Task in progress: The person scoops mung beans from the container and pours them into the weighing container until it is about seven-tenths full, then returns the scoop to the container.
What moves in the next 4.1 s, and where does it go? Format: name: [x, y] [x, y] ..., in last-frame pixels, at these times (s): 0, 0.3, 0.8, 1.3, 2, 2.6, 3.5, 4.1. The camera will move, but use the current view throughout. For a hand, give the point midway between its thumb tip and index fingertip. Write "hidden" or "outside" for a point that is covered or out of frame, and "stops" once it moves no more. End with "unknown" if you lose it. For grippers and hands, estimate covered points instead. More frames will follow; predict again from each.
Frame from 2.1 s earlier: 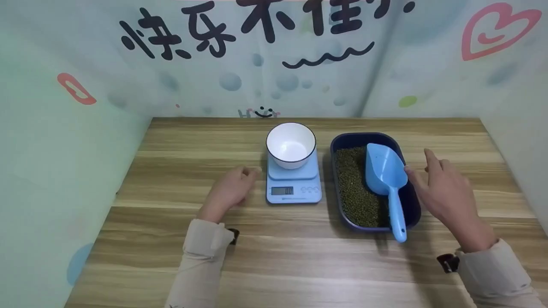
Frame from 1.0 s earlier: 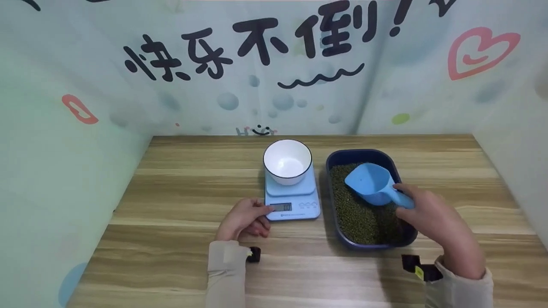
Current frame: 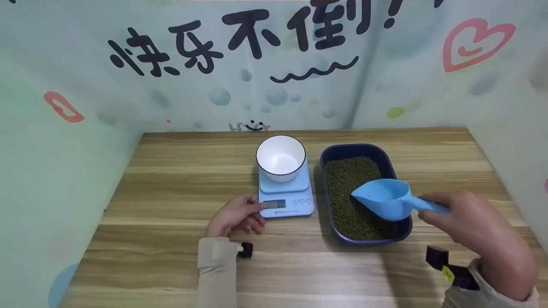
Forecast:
light blue plastic scoop: [390, 201] [383, 200] [375, 194] [371, 190] [364, 185] [358, 180] stops
right hand: [416, 200] [406, 199] [393, 191] [387, 188] [380, 184] [372, 189] stops

